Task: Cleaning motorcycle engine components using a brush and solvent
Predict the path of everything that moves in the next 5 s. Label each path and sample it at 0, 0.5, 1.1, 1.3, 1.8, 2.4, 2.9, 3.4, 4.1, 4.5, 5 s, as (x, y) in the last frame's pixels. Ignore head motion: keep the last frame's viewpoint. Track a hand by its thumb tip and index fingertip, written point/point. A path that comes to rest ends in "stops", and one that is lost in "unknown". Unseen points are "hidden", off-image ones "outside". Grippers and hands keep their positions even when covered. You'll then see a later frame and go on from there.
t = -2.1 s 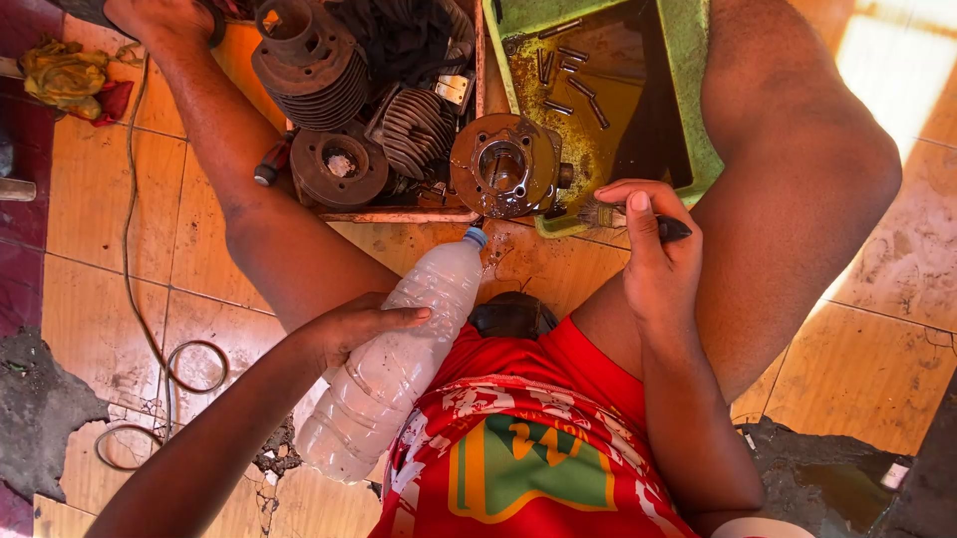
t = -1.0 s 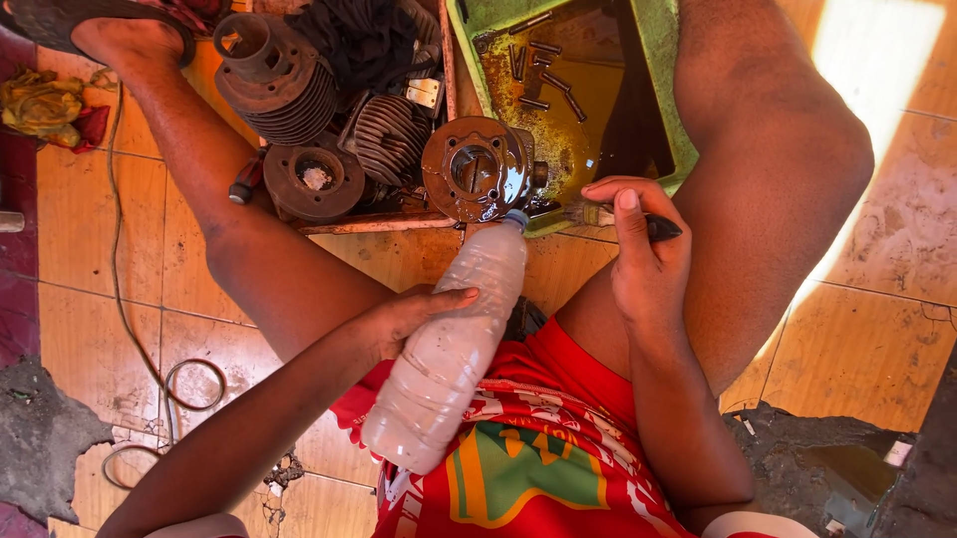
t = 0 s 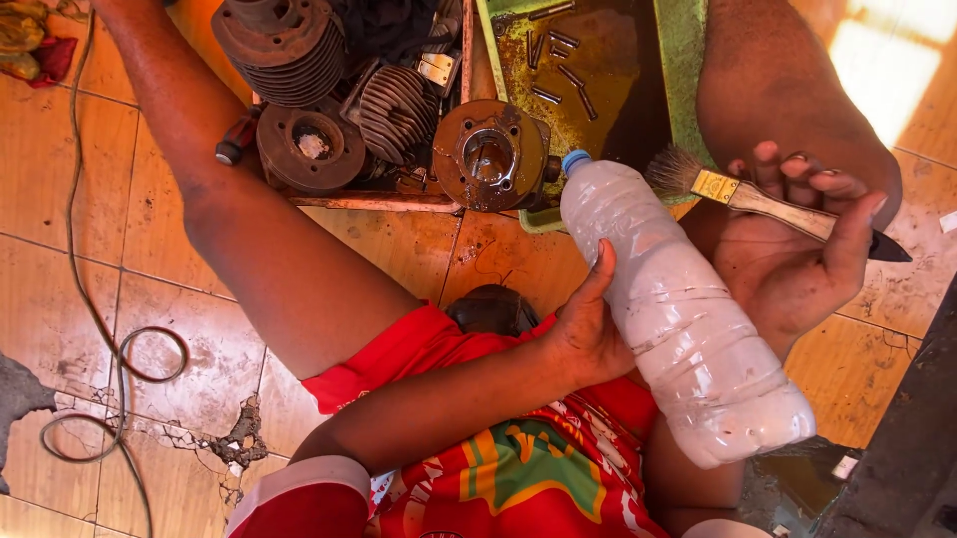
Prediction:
clear plastic bottle with blue cap: (680, 306) (670, 301) (660, 329) (659, 329) (656, 326) (605, 332) (555, 339) (576, 349) (619, 330) (616, 329) (553, 351)
wooden paintbrush with black tip: (778, 211) (767, 206) (735, 222) (731, 229) (728, 231) (644, 243) (590, 265) (615, 283) (677, 276) (675, 279) (579, 298)
left hand: (606, 243)/(657, 250) (598, 240)/(655, 248) (581, 266)/(632, 280) (582, 277)/(622, 279) (582, 274)/(621, 278) (537, 271)/(587, 284) (506, 275)/(548, 293) (534, 280)/(568, 304) (595, 258)/(621, 287) (589, 259)/(614, 288) (522, 284)/(540, 305)
right hand: (875, 198)/(819, 189) (861, 193)/(798, 188) (815, 208)/(760, 204) (803, 213)/(748, 210) (797, 212)/(743, 209) (696, 224)/(646, 225) (608, 244)/(571, 251) (639, 270)/(597, 271) (715, 272)/(670, 267) (714, 273)/(668, 267) (599, 288)/(565, 290)

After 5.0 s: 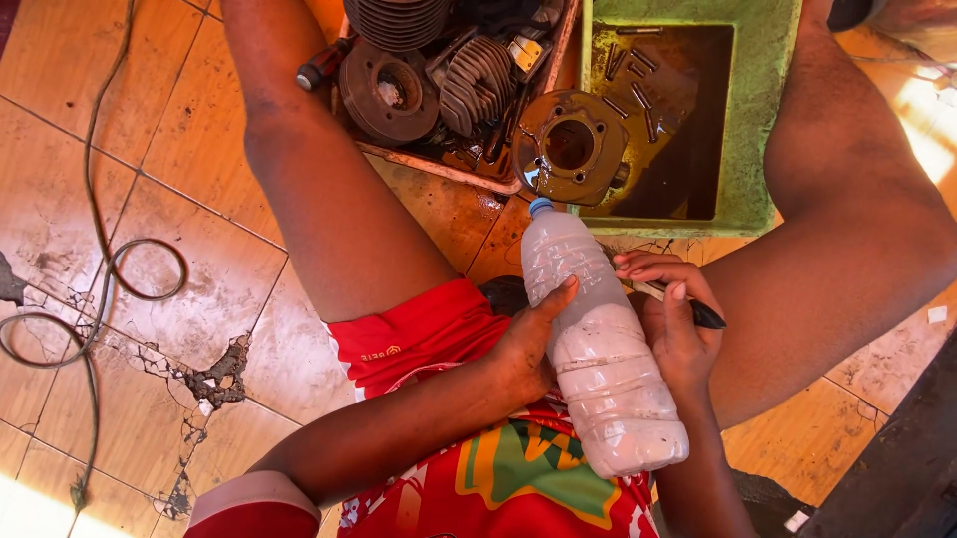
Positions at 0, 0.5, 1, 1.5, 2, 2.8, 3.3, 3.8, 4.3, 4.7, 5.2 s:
clear plastic bottle with blue cap: (598, 341) (587, 332) (584, 328) (582, 326) (582, 325) (595, 341) (616, 337) (618, 344) (610, 345) (622, 340) (629, 338)
wooden paintbrush with black tip: (655, 290) (640, 290) (631, 285) (624, 284) (624, 288) (641, 296) (671, 300) (678, 307) (669, 312) (683, 309) (693, 306)
left hand: (588, 269)/(589, 296) (572, 268)/(569, 291) (573, 263)/(572, 288) (569, 264)/(569, 290) (566, 262)/(565, 288) (574, 278)/(571, 299) (616, 270)/(606, 294) (616, 267)/(603, 293) (602, 274)/(591, 298) (624, 274)/(610, 298) (633, 272)/(620, 295)
right hand: (683, 282)/(639, 281) (666, 278)/(626, 277) (655, 272)/(618, 273) (645, 270)/(611, 271) (650, 275)/(613, 276) (669, 286)/(630, 284) (699, 291)/(658, 287) (711, 301)/(666, 293) (701, 308)/(658, 299) (714, 302)/(672, 295) (729, 304)/(685, 292)

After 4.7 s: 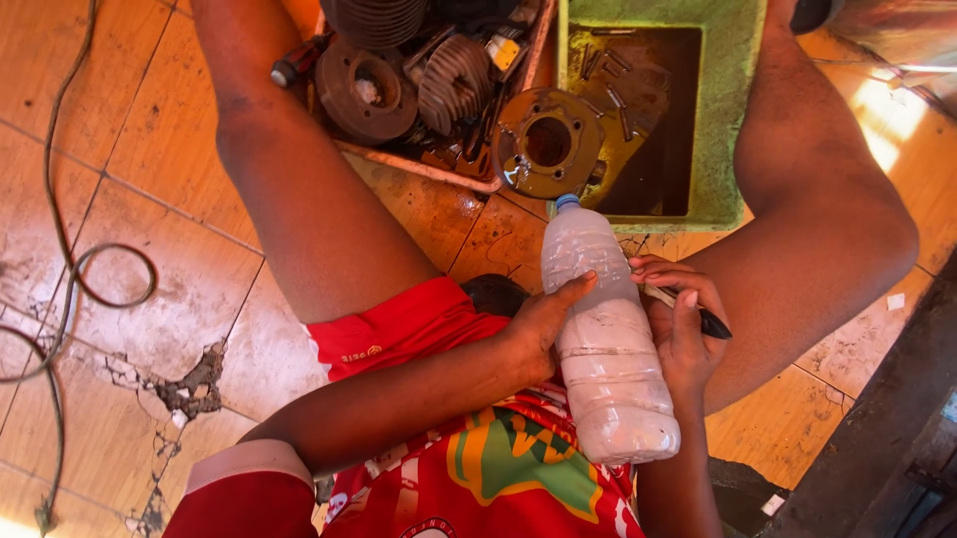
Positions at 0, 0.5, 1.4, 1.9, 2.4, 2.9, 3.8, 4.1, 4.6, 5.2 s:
clear plastic bottle with blue cap: (606, 332) (611, 329) (593, 328) (617, 339) (641, 160) (546, 236) (538, 263) stops
wooden paintbrush with black tip: (664, 297) (673, 294) (636, 289) (686, 314) (769, 211) (596, 274) (607, 173) (624, 133) (566, 99) (531, 124)
left hand: (606, 267)/(592, 292) (615, 264)/(602, 289) (590, 262)/(584, 292) (617, 277)/(604, 296) (638, 181)/(642, 136) (546, 263)/(537, 221) (525, 268)/(541, 232) (488, 212)/(513, 195) (480, 154)/(488, 116) (475, 166)/(482, 134)
right hand: (693, 290)/(653, 284) (707, 291)/(665, 281) (654, 273)/(619, 272) (710, 310)/(665, 294) (746, 183)/(744, 119) (574, 260)/(569, 245) (587, 170)/(584, 178) (615, 116)/(618, 128) (549, 97)/(548, 94) (512, 117)/(520, 137)

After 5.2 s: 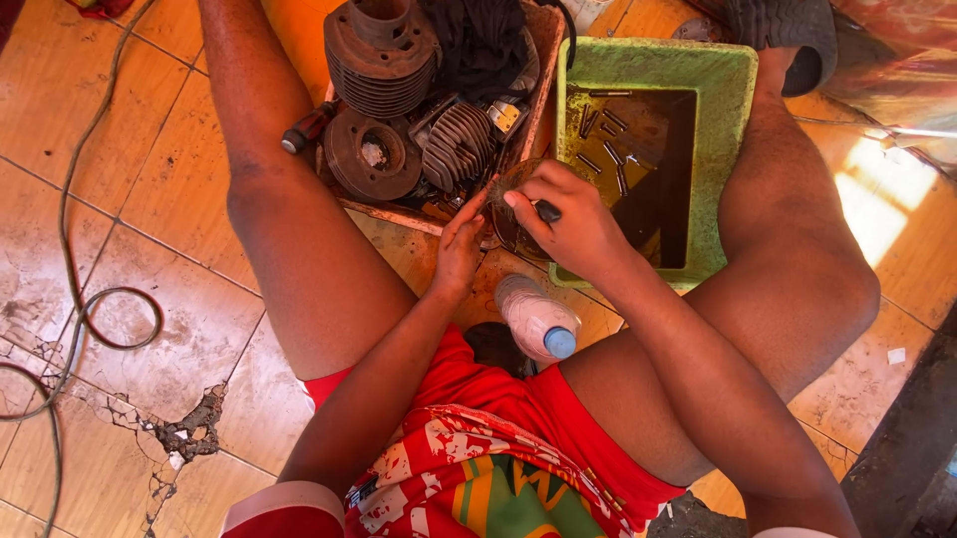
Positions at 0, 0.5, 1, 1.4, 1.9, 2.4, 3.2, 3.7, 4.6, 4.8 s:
wooden paintbrush with black tip: (531, 199) (527, 196) (532, 210) (530, 193) (554, 173) (545, 216) (624, 184) (614, 160) (631, 196) (650, 167)
left hand: (477, 223)/(485, 192) (480, 215)/(494, 178) (494, 222)/(498, 178) (486, 222)/(494, 181) (493, 221)/(495, 178) stops
right hand: (512, 192)/(520, 209) (508, 190)/(530, 222) (526, 200)/(531, 230) (521, 162)/(521, 191) (559, 134)/(572, 160) (541, 186)/(542, 216) (620, 151)/(632, 186) (608, 142)/(606, 154) (618, 177)/(621, 194) (656, 147)/(647, 154)

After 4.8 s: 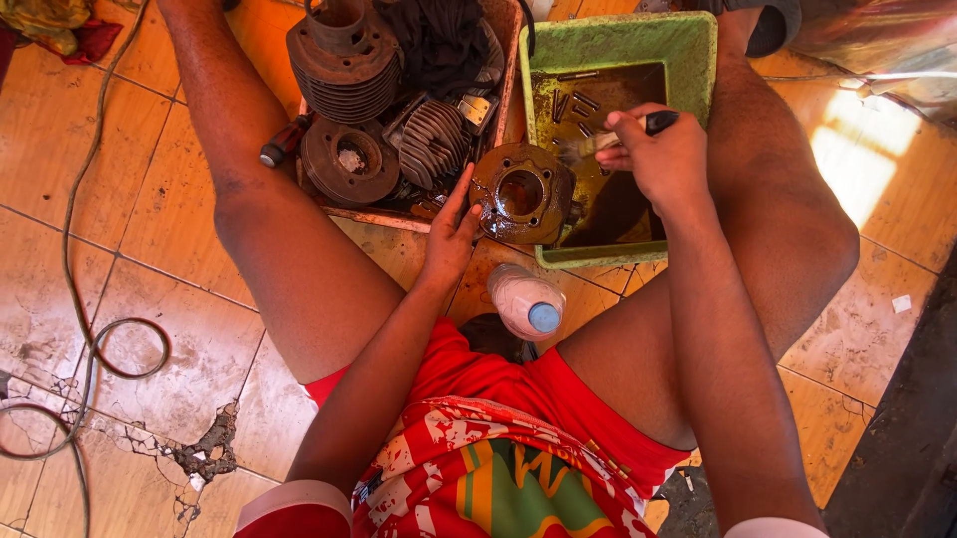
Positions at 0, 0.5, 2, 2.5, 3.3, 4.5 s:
wooden paintbrush with black tip: (613, 138) (609, 157) (564, 236) (553, 241) (579, 185) (525, 204)
right hand: (615, 117)/(609, 126) (602, 138)/(598, 151) (551, 234)/(555, 234) (543, 235)/(545, 235) (573, 172)/(571, 176) (520, 185)/(516, 204)

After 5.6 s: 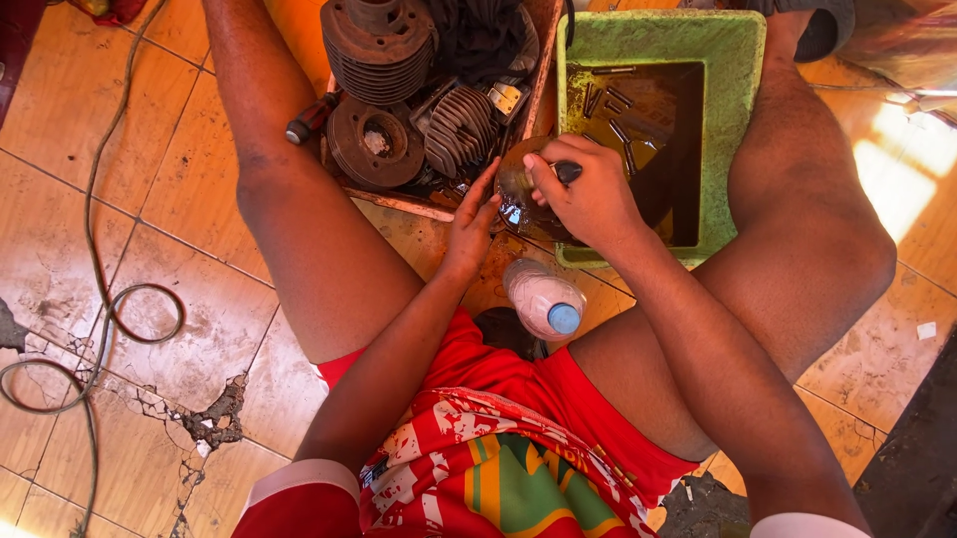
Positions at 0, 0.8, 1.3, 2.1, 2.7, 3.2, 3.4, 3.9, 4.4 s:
wooden paintbrush with black tip: (541, 175) (563, 177) (556, 200) (565, 180) (547, 185) (561, 176) (561, 170) (557, 176) (562, 180)
right hand: (530, 157)/(537, 182) (562, 171)/(562, 176) (546, 203)/(542, 193) (555, 196)/(551, 187) (552, 193)/(550, 185) (565, 186)/(565, 184) (570, 163)/(572, 177) (561, 164)/(564, 187) (561, 174)/(572, 192)

